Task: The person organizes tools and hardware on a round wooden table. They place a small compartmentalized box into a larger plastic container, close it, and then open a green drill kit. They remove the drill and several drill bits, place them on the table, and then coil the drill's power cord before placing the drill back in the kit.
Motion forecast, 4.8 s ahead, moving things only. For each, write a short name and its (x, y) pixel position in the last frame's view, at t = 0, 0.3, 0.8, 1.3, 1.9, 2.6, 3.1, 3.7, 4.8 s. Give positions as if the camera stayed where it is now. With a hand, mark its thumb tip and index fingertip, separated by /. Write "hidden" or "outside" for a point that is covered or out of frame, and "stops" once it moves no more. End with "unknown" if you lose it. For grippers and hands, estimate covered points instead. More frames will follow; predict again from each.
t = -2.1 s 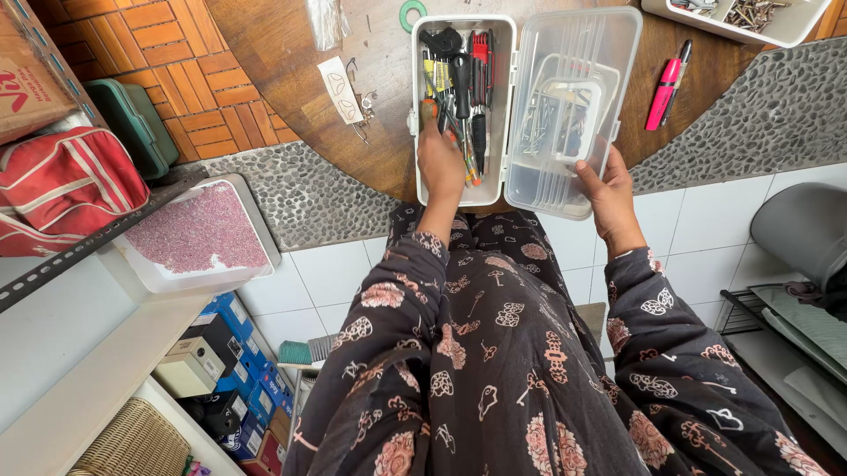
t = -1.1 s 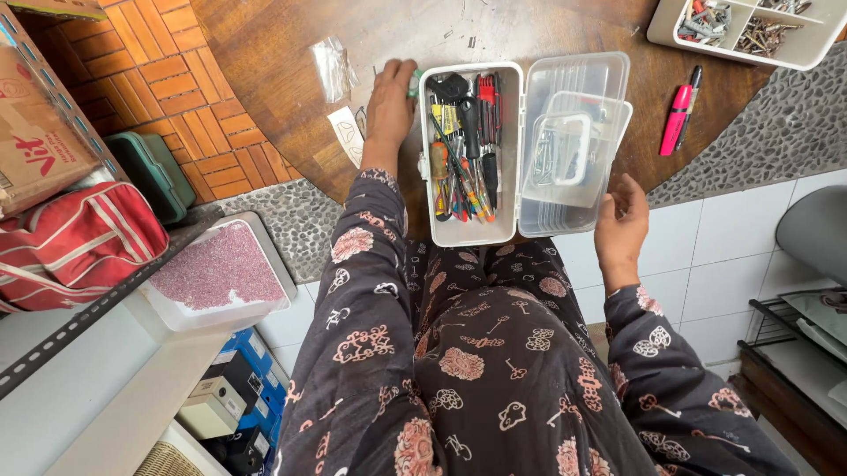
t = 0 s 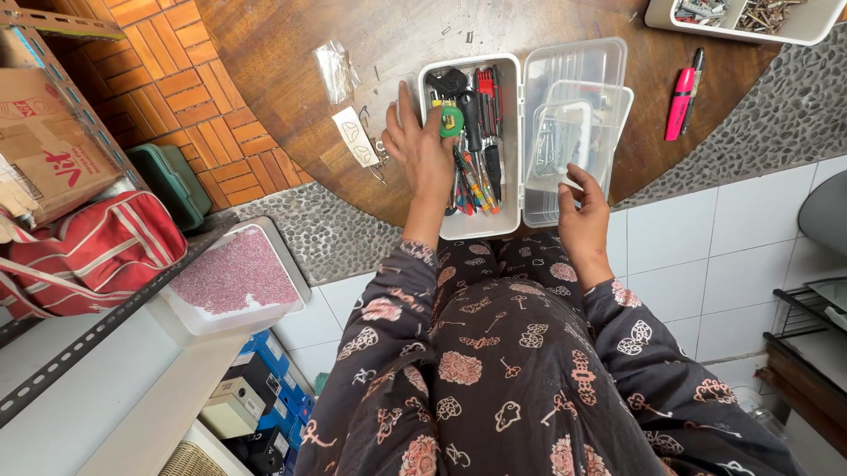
small white compartment tray: (580, 138) (580, 138) (580, 138) (577, 140) (740, 135) (475, 165) (475, 163) (489, 200) (586, 186)
left hand: (449, 146)/(441, 112) (445, 136)/(432, 99) (513, 191)/(504, 170) (569, 215)/(562, 200) (574, 213)/(560, 197) (437, 192)/(433, 185) (438, 187)/(434, 175) (450, 218)/(446, 224) (434, 196)/(440, 191)
right hand: (561, 187)/(569, 166) (574, 193)/(583, 172) (607, 178)/(616, 166) (605, 145)/(608, 140) (769, 162)/(776, 157) (512, 162)/(526, 160) (513, 162)/(525, 161) (530, 202)/(542, 210) (617, 206)/(626, 214)

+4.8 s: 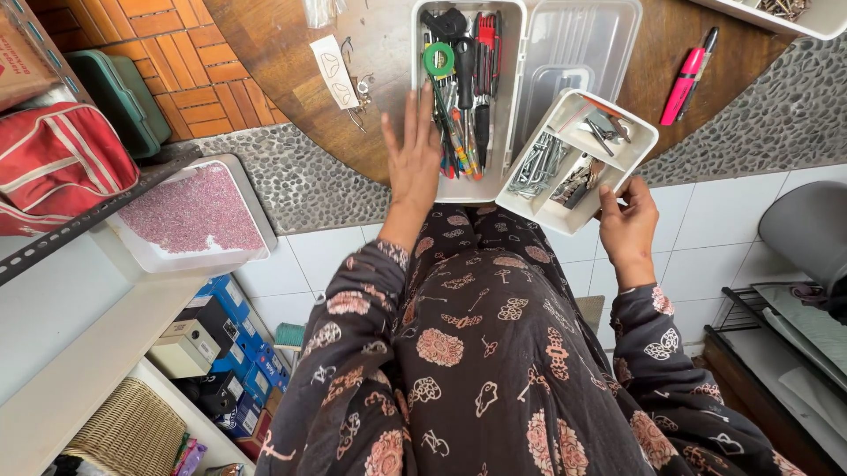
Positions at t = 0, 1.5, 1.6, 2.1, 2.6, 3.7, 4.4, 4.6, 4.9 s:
small white compartment tray: (577, 161) (467, 116) (466, 115) (466, 107) (465, 109) (468, 82) (466, 85) (469, 78) (469, 78)
left hand: (417, 153)/(425, 148) (417, 157)/(415, 140) (417, 154)/(414, 138) (424, 134)/(416, 141) (416, 146)/(415, 134) (428, 109)/(407, 110) (426, 108)/(405, 98) (417, 144)/(411, 141) (473, 177)/(464, 165)
right hand: (604, 187)/(612, 196) (502, 124)/(518, 126) (500, 122)/(518, 124) (501, 118)/(518, 130) (505, 121)/(516, 132) (506, 90)/(524, 111) (552, 104)/(561, 113) (596, 143)/(643, 133) (592, 153)/(599, 156)

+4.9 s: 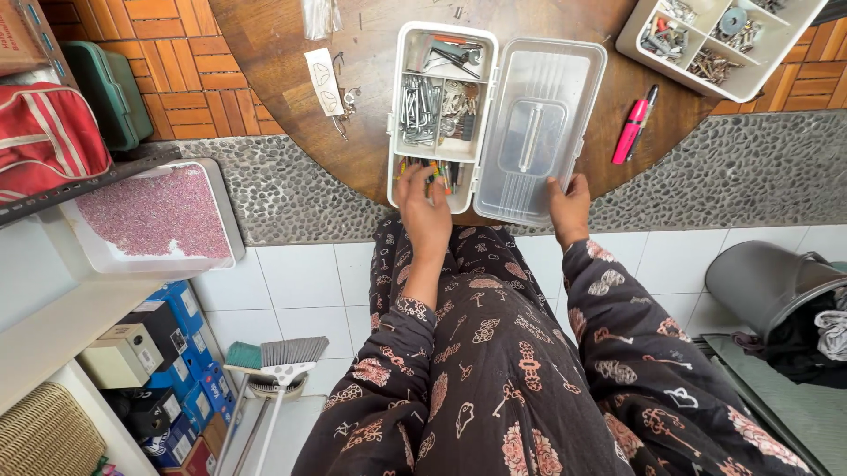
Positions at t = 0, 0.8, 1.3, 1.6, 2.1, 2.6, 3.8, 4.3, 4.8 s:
left hand: (440, 181)/(432, 168) (469, 116)/(479, 79) (482, 110)/(482, 72) (389, 123)/(416, 116) (407, 146)/(390, 131) (398, 143)/(386, 132) (395, 143)/(381, 109) (390, 135)/(389, 114) (394, 127)/(382, 123)
right hand: (551, 178)/(557, 182) (537, 203)/(551, 173) (530, 199)/(549, 164) (445, 212)/(478, 164) (449, 169)/(457, 147) (408, 154)/(488, 106) (408, 151)/(488, 100) (402, 154)/(487, 102) (408, 157)/(488, 102)

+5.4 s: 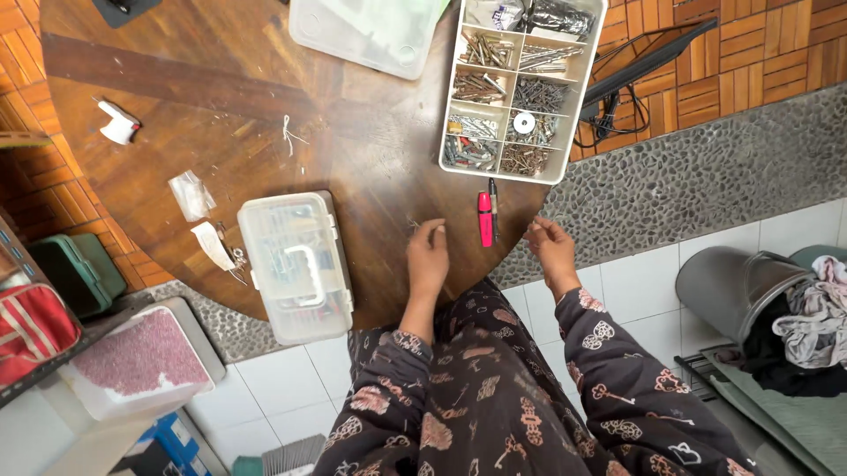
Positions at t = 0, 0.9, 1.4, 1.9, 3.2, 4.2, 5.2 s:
white toolbox with clear hinged lid: (296, 267) (296, 267) (296, 267) (296, 267) (296, 267) (303, 260) (388, 259)
translucent rectangular organizer lid: (365, 26) (371, 35) (537, 201) (527, 80) stops
pink highlighter and black pen: (487, 216) (487, 216) (487, 216) (487, 216) (486, 217) (233, 290) (325, 280)
left hand: (440, 227)/(441, 219) (389, 84)/(385, 78) (455, 244)/(450, 234) (452, 142)/(442, 133) (490, 214)/(460, 209) (252, 275)/(235, 282) (361, 273)/(352, 268)
right hand: (536, 225)/(535, 217) (559, 188)/(550, 180) (559, 254)/(558, 237) (552, 133)/(577, 129) (550, 170)/(562, 174) (356, 271)/(365, 259) (419, 264)/(426, 246)

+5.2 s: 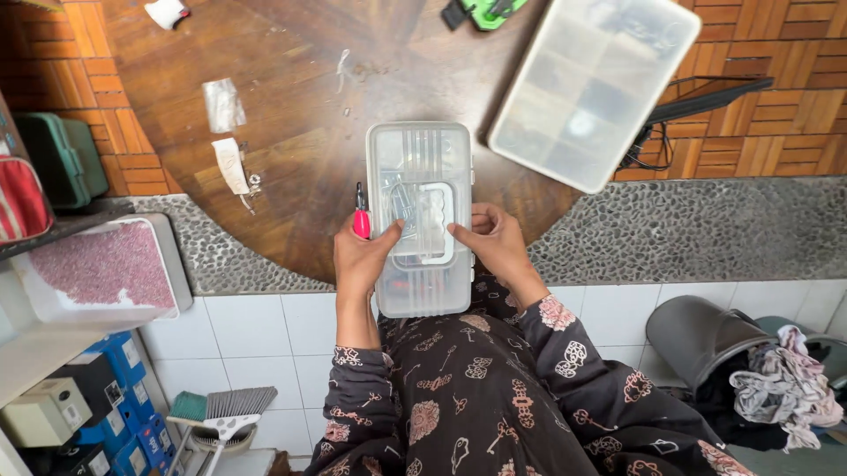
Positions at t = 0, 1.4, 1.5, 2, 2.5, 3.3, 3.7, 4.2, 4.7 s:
white toolbox with clear hinged lid: (422, 218) (638, 85) (630, 100) (451, 233) (399, 254) (406, 257) stops
large divided hardware organizer box: (593, 82) (582, 83) (573, 95) (423, 193) (384, 215) (401, 216) stops
translucent rectangular organizer lid: (596, 79) (578, 74) (569, 86) (419, 185) (377, 209) (398, 214) stops
pink highlighter and black pen: (361, 219) (497, 166) (486, 172) (332, 226) (237, 274) (277, 221) (286, 206) stops
left hand: (400, 222)/(389, 216) (506, 152)/(491, 154) (496, 160)/(483, 161) (354, 223)/(342, 223) (209, 237)/(246, 224) (299, 208)/(277, 205) (268, 217)/(252, 210) (343, 283)/(338, 271) (729, 223)/(718, 207)
right hand: (454, 230)/(462, 215) (696, 11)/(684, 9) (687, 29)/(677, 23) (527, 210)/(523, 201) (512, 233)/(503, 222) (499, 285)/(499, 277) (501, 290)/(501, 279) (651, 277)/(640, 265) outside

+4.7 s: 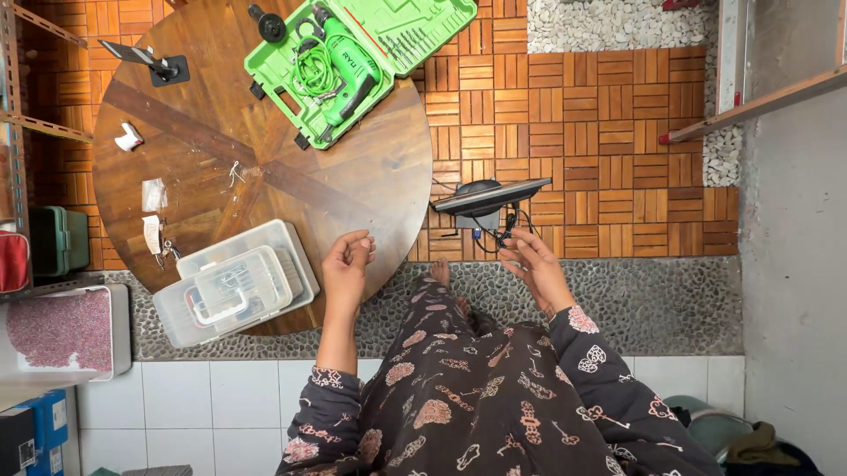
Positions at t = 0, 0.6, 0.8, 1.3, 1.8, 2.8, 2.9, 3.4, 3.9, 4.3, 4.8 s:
green corded power drill: (351, 73) (351, 73) (351, 73) (351, 73) (351, 73) (351, 73) (351, 73) (345, 57) (329, 20) (340, 34) (341, 147)
left hand: (365, 240)/(367, 233) (552, 109)/(549, 105) (610, 90)/(603, 82) (564, 70)/(561, 61) (496, 1)/outside (368, 81)/(338, 72) (362, 84)/(334, 72) (354, 82)/(326, 61) (342, 47)/(312, 29) (311, 43)/(304, 68) (315, 162)/(321, 167)
right hand: (521, 242)/(511, 232) (670, 178)/(652, 173) (740, 93)/(716, 91) outside outside (389, 2)/(388, 15) (379, 20)/(379, 30) (378, 50)/(371, 46) (328, 8)/(335, 27) (343, 34)/(337, 38) (346, 143)/(331, 150)

